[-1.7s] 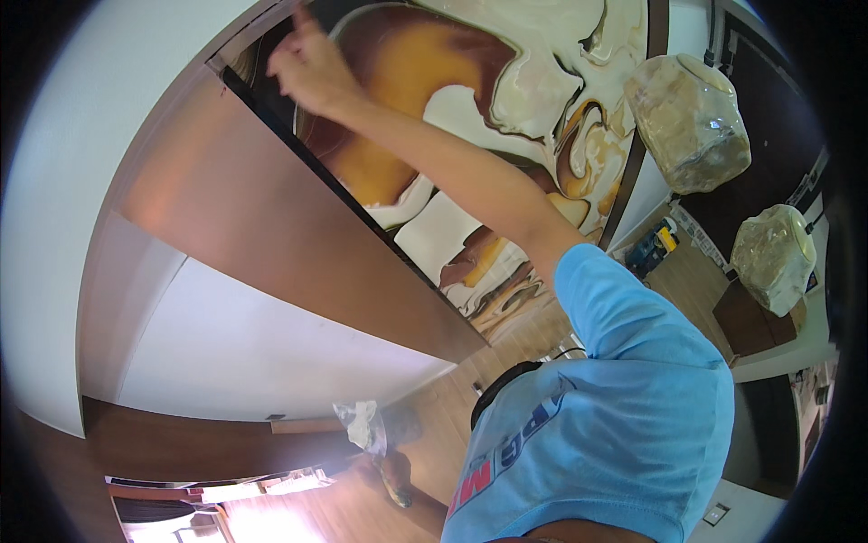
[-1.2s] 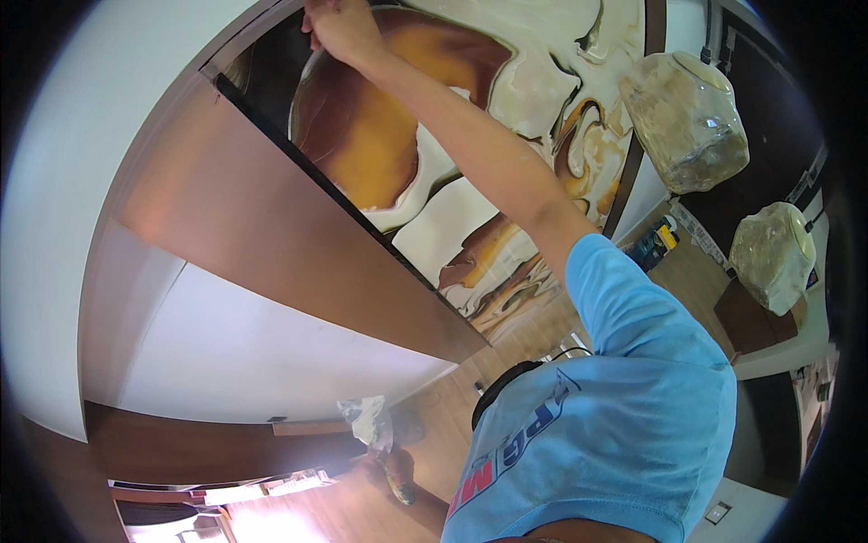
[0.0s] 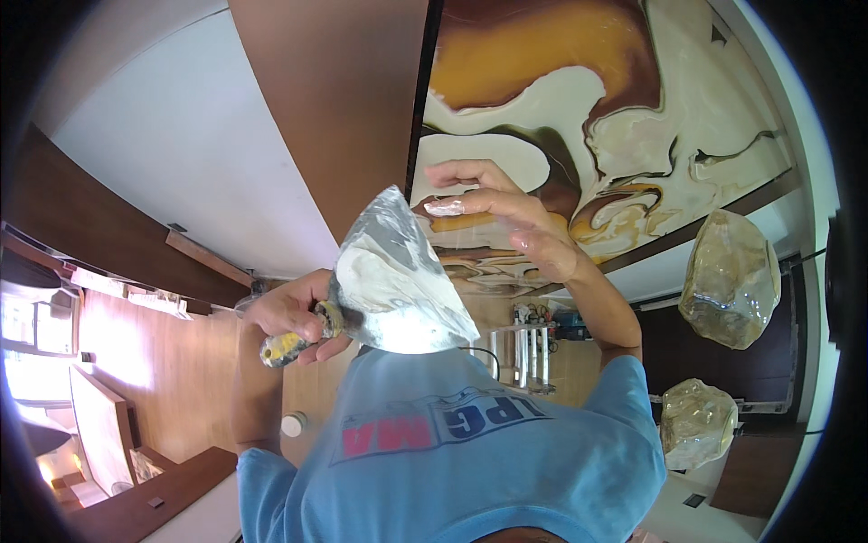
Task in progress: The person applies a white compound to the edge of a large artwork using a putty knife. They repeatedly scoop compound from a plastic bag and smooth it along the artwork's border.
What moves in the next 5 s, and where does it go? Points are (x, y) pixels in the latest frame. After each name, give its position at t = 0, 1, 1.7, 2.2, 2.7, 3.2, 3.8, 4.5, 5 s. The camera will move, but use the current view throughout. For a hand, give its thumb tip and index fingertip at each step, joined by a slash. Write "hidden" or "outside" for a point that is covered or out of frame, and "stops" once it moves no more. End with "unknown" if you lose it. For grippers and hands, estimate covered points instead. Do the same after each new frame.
putty knife with yellow handle: (380, 292) (387, 292) (384, 292) (392, 284) (323, 279) (273, 313) (269, 317) (268, 314) (276, 312)
left hand: (302, 332)/(365, 323) (320, 308)/(380, 317) (298, 319)/(373, 321) (314, 292)/(384, 299) (268, 299)/(323, 304) (230, 331)/(276, 318) (231, 340)/(275, 322) (230, 328)/(270, 314) (238, 331)/(282, 319)
right hand: (516, 242)/(441, 215) (535, 295)/(448, 302) (532, 292)/(452, 256) (524, 241)/(439, 255) (600, 25)/outside outside outside outside outside

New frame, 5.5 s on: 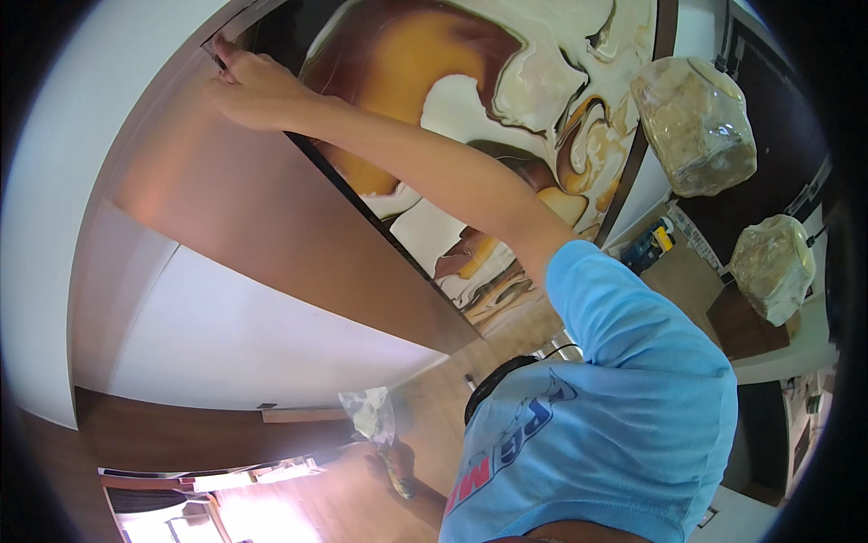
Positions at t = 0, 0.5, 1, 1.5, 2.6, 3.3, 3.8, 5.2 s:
putty knife with yellow handle: (378, 429) (381, 411) (317, 437) (333, 457) (394, 403) (392, 390) (401, 397) (416, 392)
left hand: (355, 457)/(382, 432) (351, 454)/(381, 441) (309, 464)/(328, 430) (325, 490)/(340, 449) (368, 463)/(415, 423) (359, 434)/(406, 426) (365, 432)/(418, 412) (385, 445)/(433, 415)
right hand: (220, 96)/(234, 41) (431, 371)/(356, 377) (361, 81)/(341, 43) (325, 11)/outside (401, 336)/(358, 355) (445, 320)/(411, 365) (441, 359)/(419, 383) (434, 307)/(410, 359)

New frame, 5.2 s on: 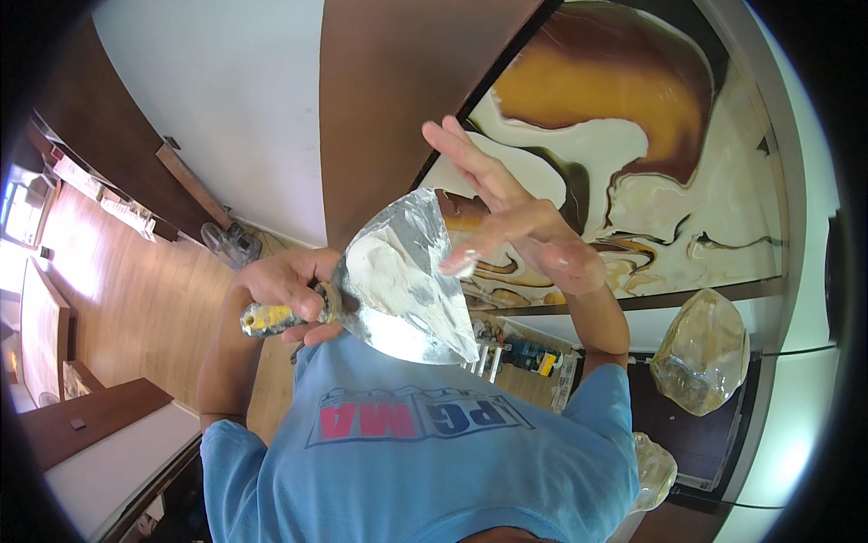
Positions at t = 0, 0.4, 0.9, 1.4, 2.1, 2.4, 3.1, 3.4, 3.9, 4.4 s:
putty knife with yellow handle: (384, 289) (384, 294) (369, 278) (383, 286) (292, 311) (281, 289) (278, 287) (263, 278) (255, 282) (245, 285)
left hand: (305, 313)/(363, 322) (312, 321)/(356, 330) (262, 302)/(334, 322) (274, 304)/(346, 327) (256, 331)/(301, 337) (259, 316)/(303, 310) (234, 323)/(278, 297) (212, 306)/(271, 287) (204, 306)/(259, 293) (198, 311)/(247, 305)
right hand: (564, 264)/(452, 265) (504, 290)/(429, 282) (527, 291)/(440, 243) (559, 258)/(433, 245) (539, 163)/(462, 140) (524, 89)/(450, 59) (595, 80)/(544, 23) (671, 62)/(662, 12) (674, 10)/(690, 1) outside/(712, 9)

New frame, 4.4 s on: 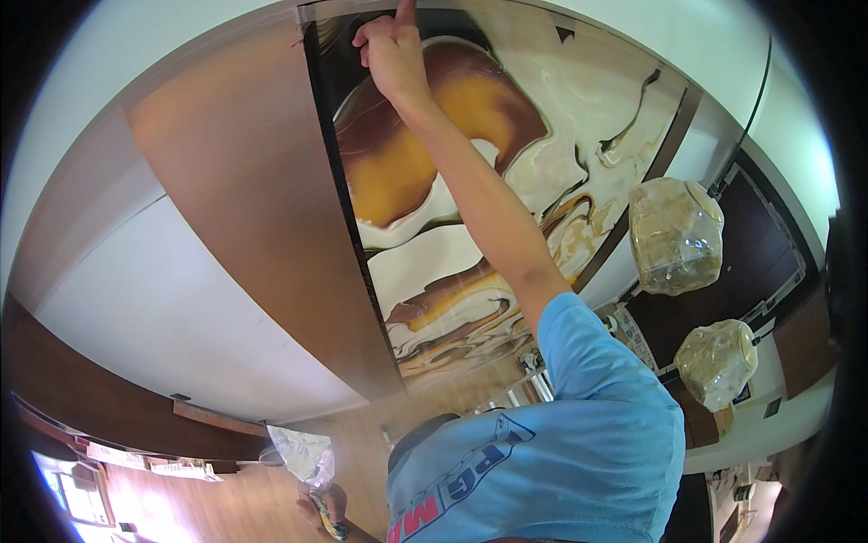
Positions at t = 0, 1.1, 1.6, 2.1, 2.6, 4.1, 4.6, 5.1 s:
putty knife with yellow handle: (309, 467) (312, 464) (317, 467) (350, 442) (364, 427) (355, 418) (338, 431) (341, 437)
left hand: (288, 504)/(321, 479) (293, 498)/(327, 477) (300, 504)/(331, 479) (316, 502)/(356, 459) (323, 480)/(373, 452) (301, 453)/(351, 429) (306, 469)/(342, 438) (311, 469)/(347, 442)
right hand: (370, 21)/outside (438, 18)/outside (312, 40)/(372, 1) (374, 390)/(293, 386) (414, 365)/(360, 371) (427, 359)/(380, 376) (381, 83)/(346, 27) (400, 45)/outside

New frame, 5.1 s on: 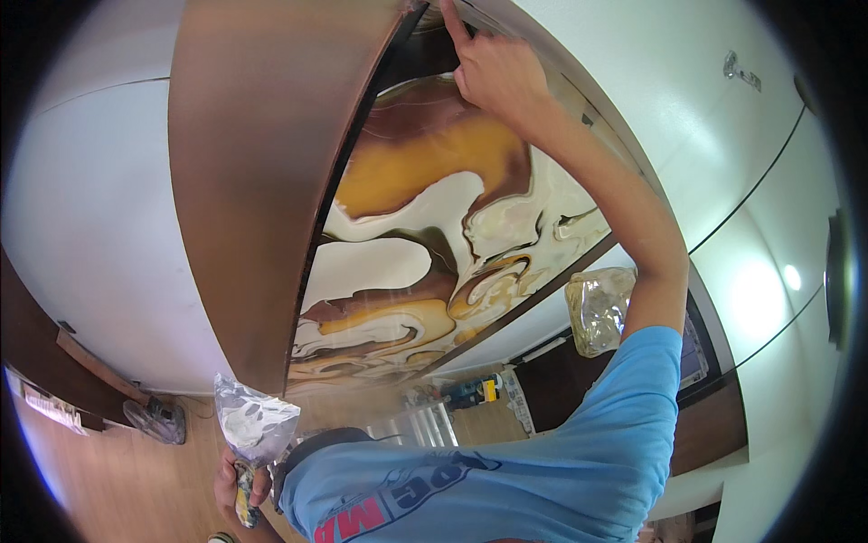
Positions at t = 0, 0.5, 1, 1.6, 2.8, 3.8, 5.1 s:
putty knife with yellow handle: (252, 434) (255, 434) (255, 434) (256, 434) (274, 420) (334, 422) (266, 414)
left hand: (216, 465)/(256, 441) (220, 463)/(258, 442) (220, 461)/(257, 440) (221, 462)/(256, 444) (233, 460)/(274, 431) (264, 470)/(327, 440) (202, 458)/(265, 428)
right hand: (471, 65)/outside (475, 55)/outside (485, 58)/outside (480, 59)/outside (498, 136)/(472, 87) (473, 398)/(389, 413) (431, 279)/(358, 243)

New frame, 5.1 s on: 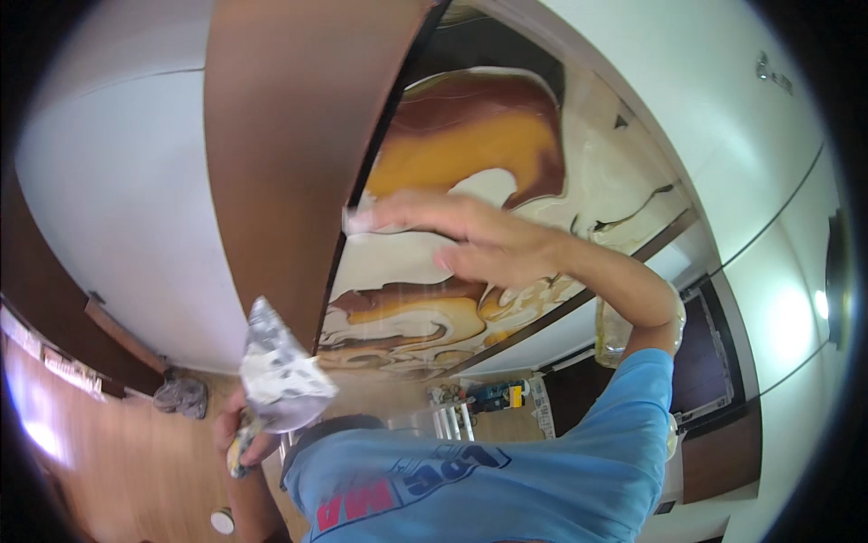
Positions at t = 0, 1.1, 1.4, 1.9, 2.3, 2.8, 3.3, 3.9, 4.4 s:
putty knife with yellow handle: (278, 383) (252, 410) (257, 410) (261, 412) (261, 409) (288, 396) (320, 409) (308, 427) (310, 411)
left hand: (209, 416)/(276, 396) (214, 443)/(253, 412) (217, 443)/(258, 413) (223, 444)/(266, 419) (222, 440)/(267, 417) (239, 426)/(284, 404) (257, 472)/(319, 425) (274, 478)/(330, 433) (257, 461)/(313, 424)
right hand: (441, 258)/(375, 222) (501, 44)/outside (505, 60)/(486, 2) (500, 48)/outside (535, 73)/(514, 9) (524, 162)/(494, 92) (442, 358)/(348, 355) (412, 351)/(327, 349) (362, 360)/(300, 350)

